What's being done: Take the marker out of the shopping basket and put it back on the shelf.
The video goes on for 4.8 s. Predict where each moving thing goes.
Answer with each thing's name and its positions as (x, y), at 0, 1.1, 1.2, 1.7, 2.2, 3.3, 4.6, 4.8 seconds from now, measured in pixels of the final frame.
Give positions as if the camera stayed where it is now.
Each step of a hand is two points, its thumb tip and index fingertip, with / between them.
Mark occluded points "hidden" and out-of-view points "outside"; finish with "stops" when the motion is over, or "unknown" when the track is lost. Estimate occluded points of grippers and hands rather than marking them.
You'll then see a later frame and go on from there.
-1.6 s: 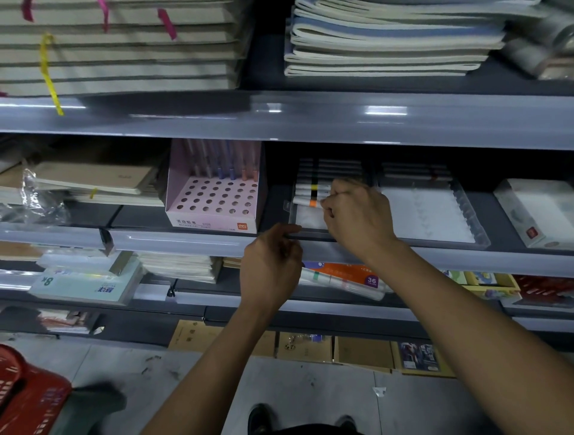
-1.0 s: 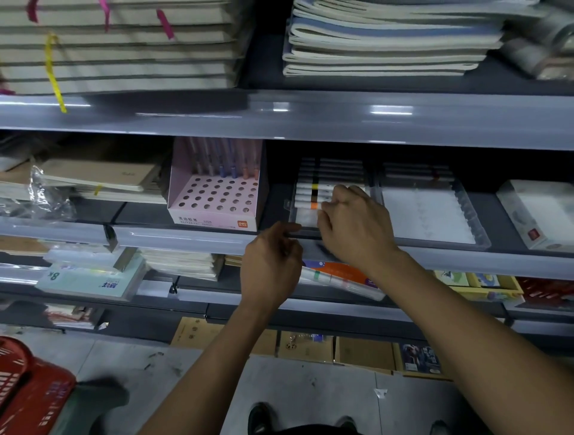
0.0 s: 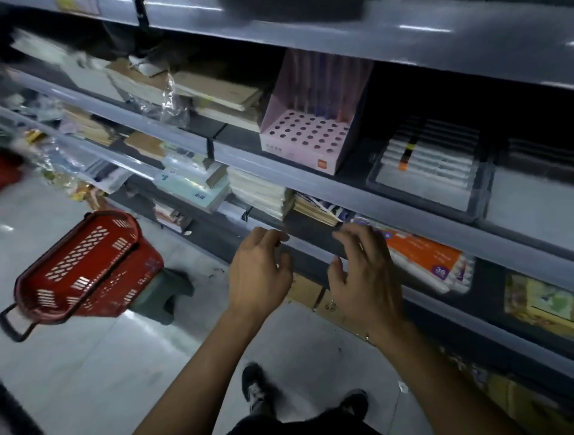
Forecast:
left hand: (283, 249)/(287, 238) (22, 299)/(8, 289) (20, 289)/(6, 281) outside outside (93, 299)/(98, 299) (84, 295)/(90, 296) (89, 290)/(99, 294)
right hand: (333, 260)/(335, 239) (97, 265)/(108, 256) (91, 255)/(100, 246) (60, 221)/(64, 220) (39, 247)/(46, 245) (109, 295)/(116, 295) (103, 300)/(104, 299) (96, 296)/(92, 297)

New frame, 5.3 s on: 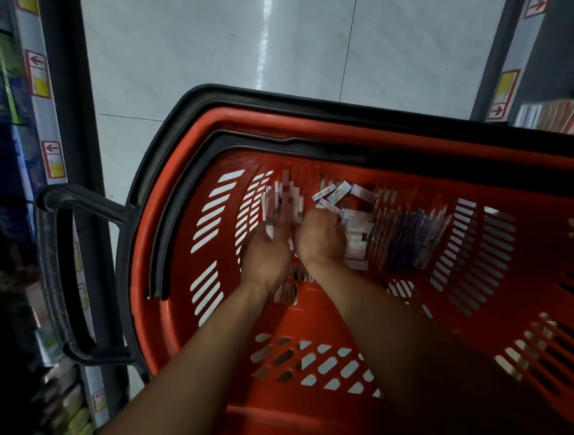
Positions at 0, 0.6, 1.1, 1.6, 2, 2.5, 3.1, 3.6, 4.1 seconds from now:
white marker with teal band: hidden hidden (289, 231) (273, 227) (266, 218) (263, 213) (263, 219) (261, 221) (270, 221)
left hand: (281, 209)/(296, 231) (277, 211)/(291, 223) (296, 247)/(297, 228) (292, 223)/(290, 231) (293, 212)/(297, 228) (274, 206)/(286, 231) (283, 225)/(285, 236) (282, 224)/(279, 229) (292, 230)/(291, 247)
right hand: (303, 221)/(306, 227) (301, 218)/(305, 224) (294, 210)/(284, 244) (307, 220)/(305, 228) (297, 234)/(292, 236) (305, 216)/(296, 221) (302, 217)/(301, 225) (301, 217)/(298, 223) (291, 261)/(289, 262)

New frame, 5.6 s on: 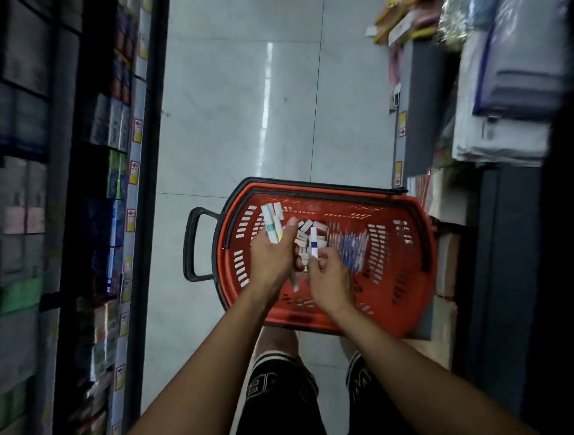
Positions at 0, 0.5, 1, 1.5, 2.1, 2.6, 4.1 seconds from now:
white marker with blue band: (314, 247) (339, 283) outside outside hidden hidden hidden
white marker with red band: (279, 215) (257, 266) outside outside hidden hidden hidden
white marker with teal band: (270, 225) (240, 263) outside outside outside hidden hidden
left hand: (294, 221)/(298, 240) (292, 272)/(290, 274) outside outside outside unknown
right hand: (312, 255)/(313, 256) (338, 295)/(340, 288) outside outside unknown

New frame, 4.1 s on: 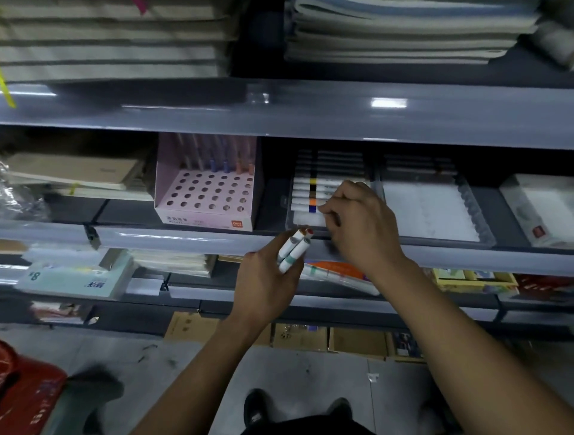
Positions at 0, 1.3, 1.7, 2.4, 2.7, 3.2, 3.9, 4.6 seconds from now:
white marker with red band: (296, 240) (286, 229) (313, 222) (328, 217) (323, 217) (322, 218) (329, 219) (329, 219)
white marker with pale yellow band: hidden hidden hidden hidden hidden hidden (275, 278) (287, 247)
white marker with teal band: (293, 257) (267, 240) (265, 237) (273, 243) (274, 245) (273, 242) (246, 247) (243, 240)
left hand: (301, 252)/(297, 240) (293, 224)/(306, 212) (288, 230)/(293, 243) (287, 240)/(291, 243) (286, 240)/(292, 239) (286, 243)/(289, 236) (273, 226)/(285, 244) (266, 221)/(278, 252)
right hand: (332, 213)/(325, 208) (302, 252)/(307, 248) (333, 243)/(331, 238) (347, 222)/(344, 202) (333, 222)/(329, 217) (333, 220)/(327, 216) (299, 288)/(306, 269) (321, 255)/(311, 247)

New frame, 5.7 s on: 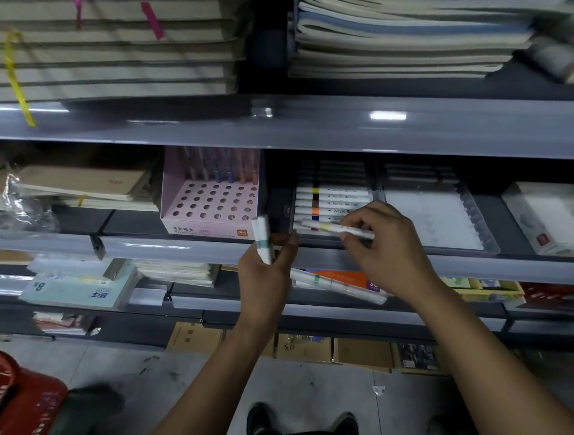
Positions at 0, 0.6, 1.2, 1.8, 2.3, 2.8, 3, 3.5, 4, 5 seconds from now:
white marker with pale yellow band: (337, 229) (328, 236) (322, 235) (351, 243) stops
white marker with teal band: (263, 243) (267, 253) (270, 249) (321, 265) (401, 263) (470, 251) (480, 242) (470, 209) (446, 189) (548, 213)
white marker with brown band: hidden hidden hidden hidden (303, 235) (333, 221) (347, 217) (367, 215) (375, 221) (395, 222)
white marker with gray band: hidden hidden hidden (288, 234) (290, 236) (320, 222) (334, 218) (353, 223) (361, 226) (371, 220)
left hand: (292, 239)/(295, 246) (284, 248)/(283, 258) (291, 240)/(293, 255) (303, 241)/(314, 262) (314, 243)/(316, 254) (356, 236)/(357, 244) (373, 235)/(369, 234) (370, 232)/(367, 230) (368, 232)/(358, 250) (375, 231)/(378, 241)
right hand: (346, 235)/(343, 228) (337, 238)/(333, 224) (333, 246)/(328, 232) (308, 255)/(311, 257) (369, 238)/(365, 234) (392, 246)/(387, 231) (400, 241)/(393, 225) (426, 201)/(418, 190) (428, 182)/(425, 173) (434, 208)/(423, 205)

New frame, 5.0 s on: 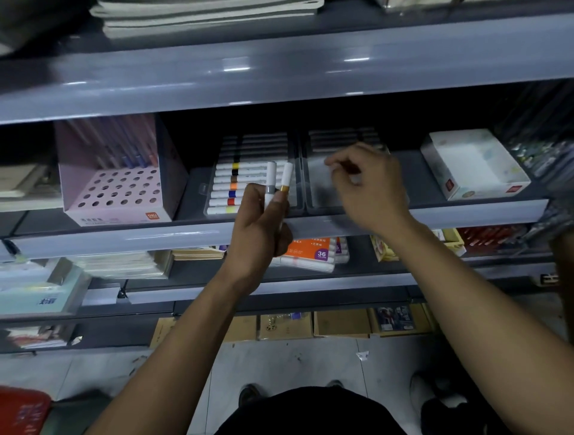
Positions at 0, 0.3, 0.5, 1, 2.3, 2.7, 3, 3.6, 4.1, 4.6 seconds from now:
white marker with brown band: (285, 184) (308, 202) (316, 193) (334, 185) (344, 151) stops
white marker with gray band: (270, 186) (287, 185) (274, 183) (269, 181) (280, 195) (281, 194) (281, 192) (304, 197) (309, 198) (335, 160)
left hand: (278, 196)/(278, 205) (286, 195)/(299, 209) (277, 192)/(288, 202) (299, 196)/(298, 196) (287, 203)/(286, 222) (287, 202)/(284, 226) (284, 199)/(293, 218) (296, 207)/(302, 196) (295, 206)/(295, 194) (286, 201)/(288, 198)
right hand: (335, 166)/(327, 166) (299, 178)/(308, 195) (322, 169)/(323, 183) (336, 189)/(333, 176) (358, 154)/(348, 153) (363, 159)/(354, 163) (358, 162)/(347, 163) (310, 182)/(311, 184) (320, 201)/(316, 187) (344, 160)/(338, 153)

